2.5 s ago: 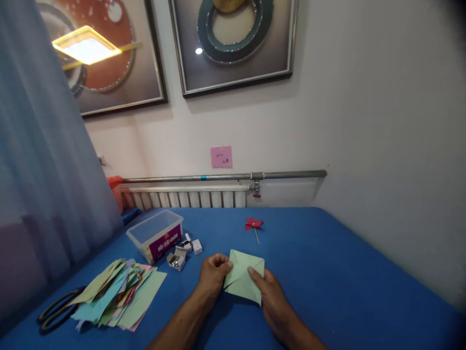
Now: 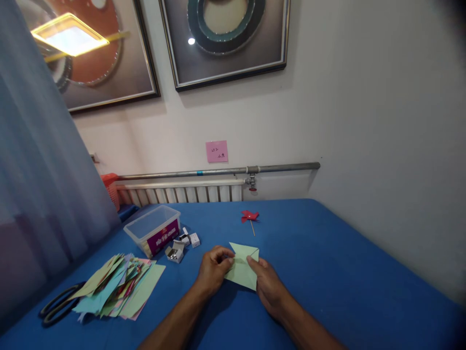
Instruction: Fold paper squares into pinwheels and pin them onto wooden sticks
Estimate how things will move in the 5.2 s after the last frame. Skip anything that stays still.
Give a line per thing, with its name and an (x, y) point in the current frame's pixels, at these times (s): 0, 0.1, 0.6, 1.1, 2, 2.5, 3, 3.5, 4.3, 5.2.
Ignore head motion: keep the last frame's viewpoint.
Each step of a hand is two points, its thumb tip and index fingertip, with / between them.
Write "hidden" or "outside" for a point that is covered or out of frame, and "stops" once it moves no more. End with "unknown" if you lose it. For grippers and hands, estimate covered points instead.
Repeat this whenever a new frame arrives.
light green paper square (pinwheel): (243, 265) (243, 265) (243, 265) (244, 264) (237, 270) stops
left hand: (233, 258)/(234, 258) (234, 261)/(236, 261) (232, 264)/(239, 264) (234, 256)/(232, 261) (237, 264)/(231, 266) (236, 266)/(230, 266) (236, 265)/(230, 266) (239, 268)/(231, 269) (235, 267)/(233, 268) (236, 259)/(231, 266)
right hand: (242, 253)/(237, 253) (243, 253)/(238, 253) (240, 257)/(236, 254) (241, 259)/(240, 253) (234, 264)/(235, 255) (233, 265)/(233, 256) (241, 253)/(234, 256) (240, 254)/(240, 260) (235, 258)/(238, 260) (238, 257)/(239, 259)

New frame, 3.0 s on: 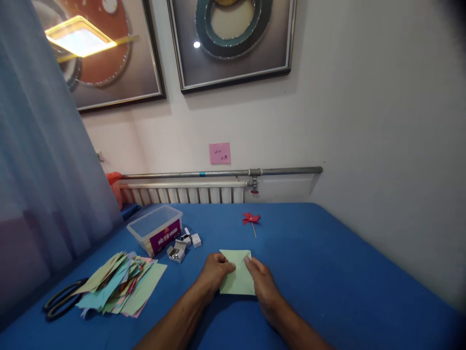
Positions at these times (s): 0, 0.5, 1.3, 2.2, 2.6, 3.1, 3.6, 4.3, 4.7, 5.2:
right hand: (243, 255)/(236, 258) (242, 255)/(242, 261) (236, 259)/(239, 262) (240, 259)/(240, 261) (238, 259)/(240, 260) (236, 260)/(234, 263) (238, 259)/(236, 261) (237, 262)/(235, 262) (237, 262)/(236, 263) (245, 252)/(240, 255)

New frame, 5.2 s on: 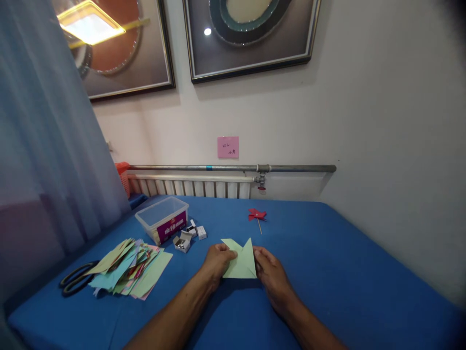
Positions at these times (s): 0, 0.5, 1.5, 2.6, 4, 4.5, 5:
light green paper square (pinwheel): (240, 259) (237, 257) (242, 263) (241, 261) (235, 249) (237, 250) (241, 255)
right hand: (252, 247)/(246, 250) (245, 257)/(242, 249) (246, 256)/(247, 264) (240, 255)/(245, 247) (242, 254)/(242, 263) (242, 256)/(242, 265) (239, 250)/(238, 249)

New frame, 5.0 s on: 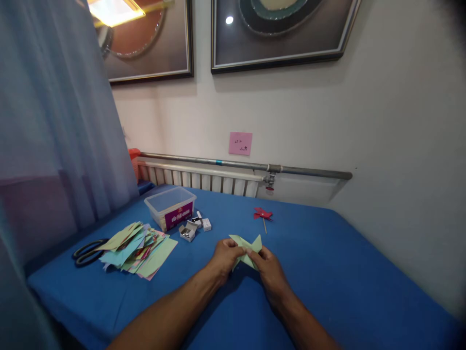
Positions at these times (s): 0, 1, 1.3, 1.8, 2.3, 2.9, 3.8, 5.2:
left hand: (249, 249)/(244, 249) (247, 250)/(242, 250) (249, 252)/(241, 252) (250, 251)/(241, 252) (246, 245)/(242, 253) (187, 231)/(188, 234) (185, 227)/(185, 231) (214, 256)/(217, 261)
right hand: (246, 246)/(244, 245) (248, 247)/(247, 249) (245, 248)/(245, 250) (246, 249)/(245, 247) (251, 248)/(251, 247) stops

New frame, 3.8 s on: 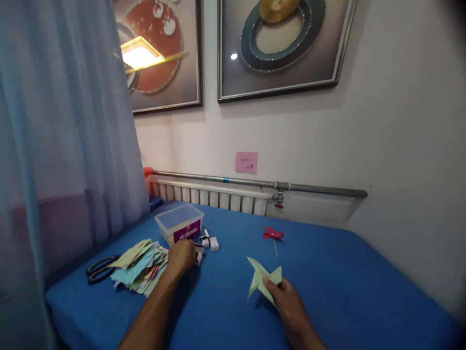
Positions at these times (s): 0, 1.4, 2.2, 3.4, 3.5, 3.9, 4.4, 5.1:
left hand: (192, 247)/(192, 251) (221, 280)/(224, 287) (223, 277)/(223, 283) (262, 277)/(262, 280) (262, 277)/(262, 281) (260, 276)/(260, 280) (258, 276)/(259, 280) (256, 278)/(255, 281)

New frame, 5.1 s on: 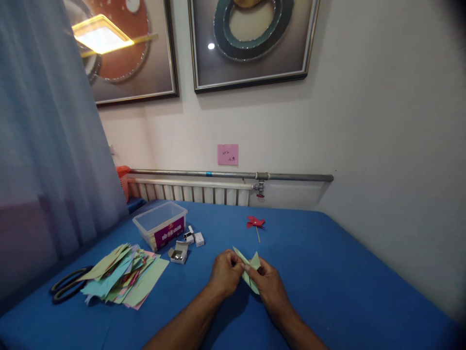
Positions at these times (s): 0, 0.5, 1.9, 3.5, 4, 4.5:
metal thumbtack: (244, 266) (246, 262) (246, 267) (244, 270) (251, 263) (252, 262)
thin wooden stick: hidden hidden hidden hidden (222, 236) (237, 267)
left hand: (240, 265)/(240, 268) (242, 257)/(238, 260) (249, 267)/(246, 259) unknown

